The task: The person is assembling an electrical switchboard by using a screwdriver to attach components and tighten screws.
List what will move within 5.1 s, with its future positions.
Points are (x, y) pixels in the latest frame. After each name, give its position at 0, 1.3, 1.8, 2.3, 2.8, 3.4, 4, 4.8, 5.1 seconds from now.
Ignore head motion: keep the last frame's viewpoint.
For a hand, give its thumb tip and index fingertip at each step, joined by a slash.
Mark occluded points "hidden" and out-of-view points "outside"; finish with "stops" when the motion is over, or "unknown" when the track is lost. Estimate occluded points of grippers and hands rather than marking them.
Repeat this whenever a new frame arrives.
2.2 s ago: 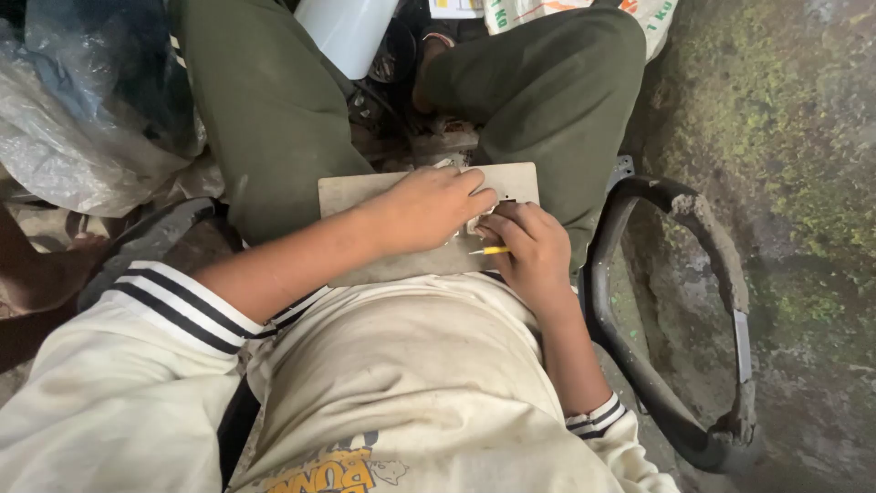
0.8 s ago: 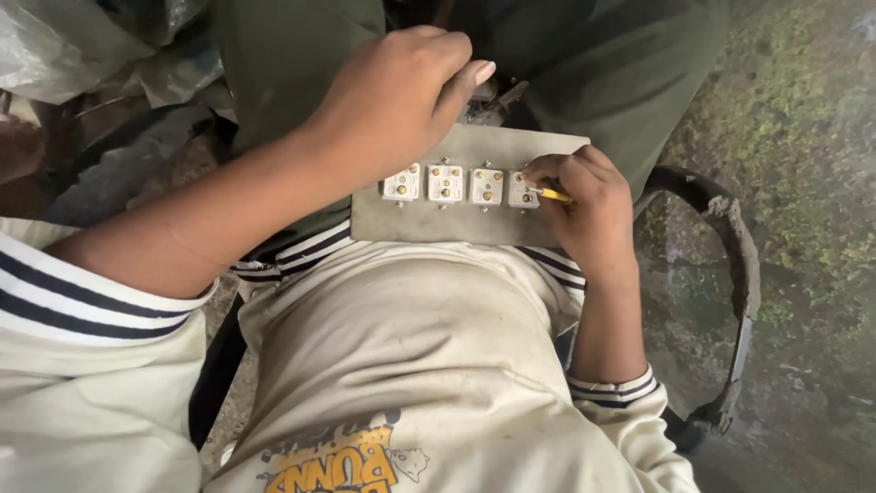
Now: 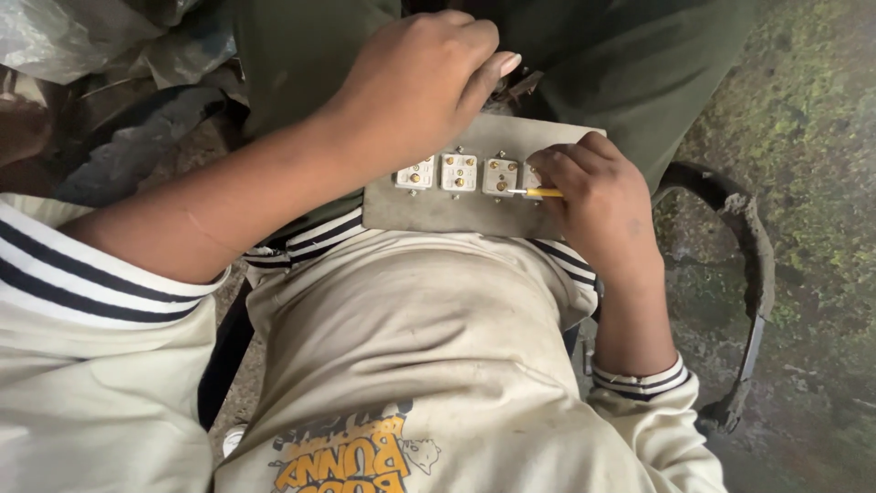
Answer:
grey switchboard panel with white switches: (482, 174) (483, 170) (479, 166) (466, 153) (466, 159) (469, 166) stops
yellow screwdriver: (546, 193) (558, 186) (562, 234) (610, 162) (588, 146) (582, 156) (574, 155) (564, 162) (564, 159)
left hand: (511, 60)/(475, 69) (504, 72)/(474, 78) (506, 128)/(498, 130) (496, 157)/(511, 150) (501, 160)/(513, 156) (502, 169)/(515, 161) (502, 167)/(522, 164) (499, 172)/(517, 169) (505, 170)/(515, 166)
right hand: (547, 196)/(536, 162) (542, 177)/(549, 161) (559, 270)/(573, 216) (606, 164)/(654, 128) (592, 150)/(628, 117) (584, 160)/(623, 117) (571, 156)/(608, 126) (582, 167)/(583, 151) (539, 158)/(568, 135)

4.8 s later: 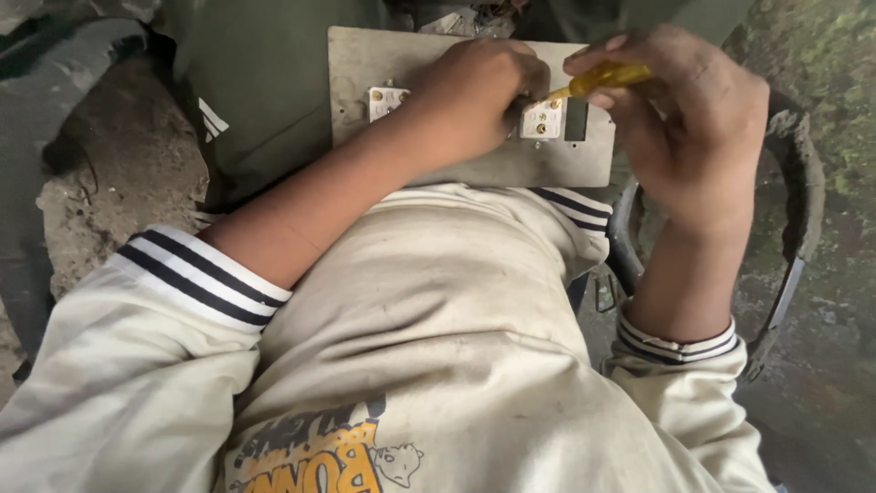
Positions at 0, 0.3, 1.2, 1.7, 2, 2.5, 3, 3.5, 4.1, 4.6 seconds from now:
grey switchboard panel with white switches: (474, 108) (477, 106) (483, 114) (482, 114) (483, 112) (505, 118) (503, 93) stops
yellow screwdriver: (594, 81) (595, 75) (594, 100) (613, 104) (683, 202) hidden hidden hidden hidden hidden
small brass screw: hidden hidden hidden hidden hidden hidden (584, 109) (576, 86) hidden hidden
left hand: (511, 105)/(533, 99) (519, 103)/(530, 96) (525, 111)/(535, 102) (525, 113)/(544, 104) (545, 102)/(542, 94) (577, 100)/(563, 112) (516, 16)/outside (572, 29)/(618, 32) (618, 70)/(642, 25) (625, 64)/(637, 30)
right hand: (617, 87)/(621, 62) (561, 77)/(601, 38) (606, 156)/(621, 85) (668, 109)/(644, 99) (750, 134)/(808, 111) (586, 115)/(605, 104) (598, 128)/(594, 102) (610, 104)/(597, 79) (594, 97)/(595, 89) (582, 105)/(591, 84)

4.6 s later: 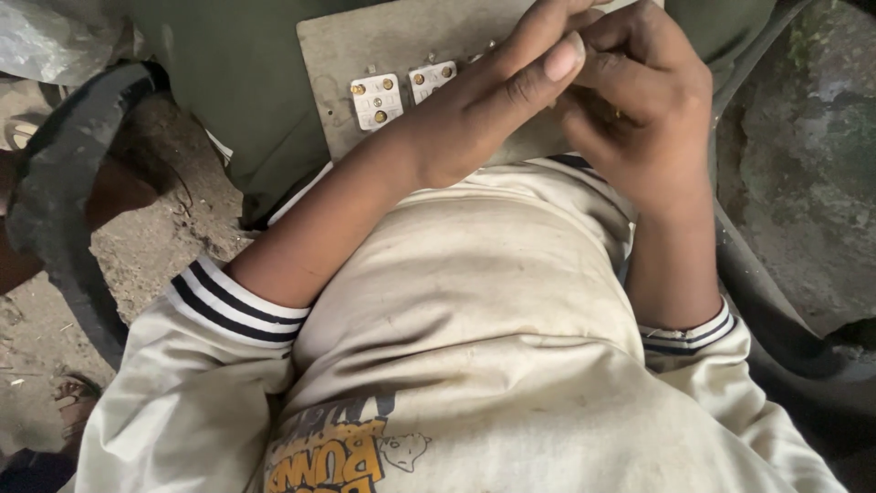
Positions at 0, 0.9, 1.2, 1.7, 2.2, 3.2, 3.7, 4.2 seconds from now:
small brass screw: hidden hidden hidden hidden (530, 64) (452, 39) (462, 38) (461, 35)
left hand: (567, 57)/outside outside/(587, 7) outside outside outside/(587, 5) outside outside outside
right hand: (560, 91)/(560, 70) (507, 113)/(511, 90) (517, 101)/(530, 72) (498, 119)/(503, 79) (541, 85)/(550, 50) (570, 82)/(551, 60) (540, 87)/(536, 76) (543, 81)/(543, 74)

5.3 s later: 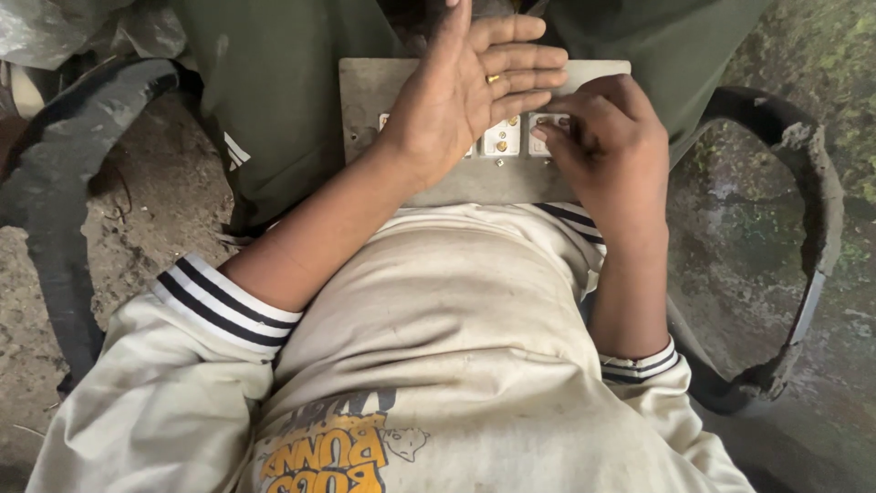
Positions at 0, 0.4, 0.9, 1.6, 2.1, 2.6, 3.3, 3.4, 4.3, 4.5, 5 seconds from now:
grey switchboard panel with white switches: (486, 133) (486, 133) (486, 133) (486, 133) (483, 131) (485, 141) (509, 132) (511, 132) (534, 122) (540, 121) (553, 111)
yellow screwdriver: hidden hidden (640, 169) (593, 188) (627, 179) (609, 167) (637, 170) (631, 164) (609, 170) (610, 168) (607, 163)
small brass screw: (493, 78) (495, 78) (532, 119) (570, 131) (593, 139) (557, 143) (606, 124) (598, 119) (583, 127) stops
left hand: (451, 1)/(541, 27) (454, 0)/(544, 25) (494, 38)/(584, 63) (580, 153)/(594, 93) (534, 126)/(535, 99) (530, 138)/(533, 64) (490, 126)/(502, 74) (492, 128)/(503, 80) (489, 127)/(507, 94) (498, 125)/(508, 98) (512, 118)/(507, 114)
right hand: (543, 132)/(556, 114) (535, 126)/(548, 121) (588, 138)/(610, 123) (544, 160)/(567, 153) (592, 148)/(607, 138) (568, 152)/(573, 142) (609, 129)/(639, 136) (604, 122)/(635, 132) (584, 137)/(598, 147) (586, 132)/(604, 144) (583, 125)/(600, 135)

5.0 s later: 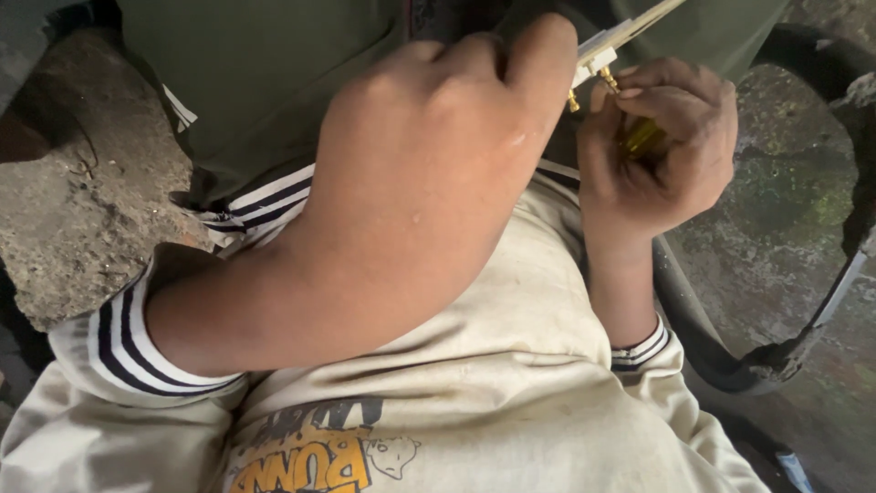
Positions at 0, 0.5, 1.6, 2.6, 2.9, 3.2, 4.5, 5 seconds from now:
grey switchboard panel with white switches: (575, 66) (450, 75) (453, 96) (473, 22) outside outside outside outside
yellow screwdriver: (638, 137) hidden hidden hidden hidden (665, 4) outside outside
left hand: (523, 78)/(517, 74) (475, 20)/outside (515, 70)/(518, 53) outside outside outside outside outside
right hand: (609, 85)/(634, 101) (631, 98)/(652, 90) (543, 123)/(556, 91) (576, 13)/outside (603, 0)/outside outside outside outside

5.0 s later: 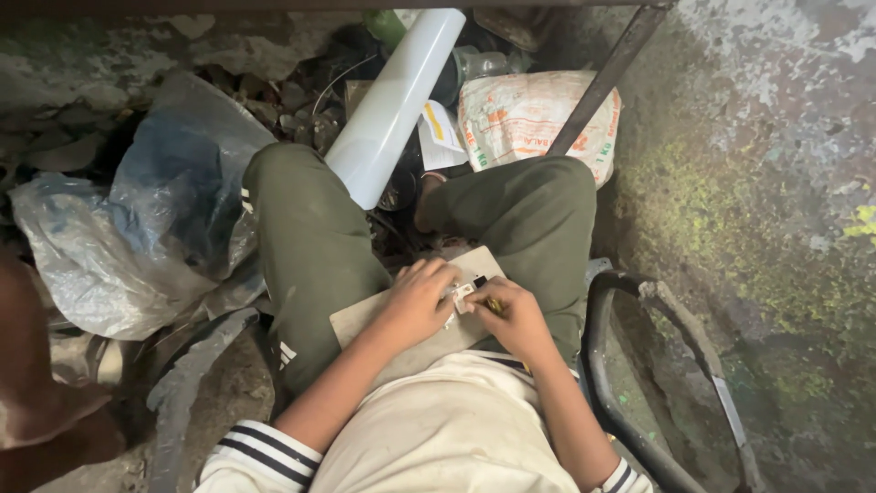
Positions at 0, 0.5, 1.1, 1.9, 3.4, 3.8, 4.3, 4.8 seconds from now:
left hand: (454, 298)/(456, 285) (457, 297)/(453, 288) (451, 297)/(455, 290) (455, 297)/(452, 285) (453, 292)/(452, 287) (441, 311)/(432, 303) (444, 313)/(427, 305) (436, 312)/(430, 305)
right hand: (470, 311)/(470, 300) (463, 310)/(476, 303) (471, 313)/(470, 301) (469, 309)/(468, 298) (478, 295)/(477, 284) (475, 297)/(471, 285) (471, 292)/(480, 288) (473, 307)/(468, 294)

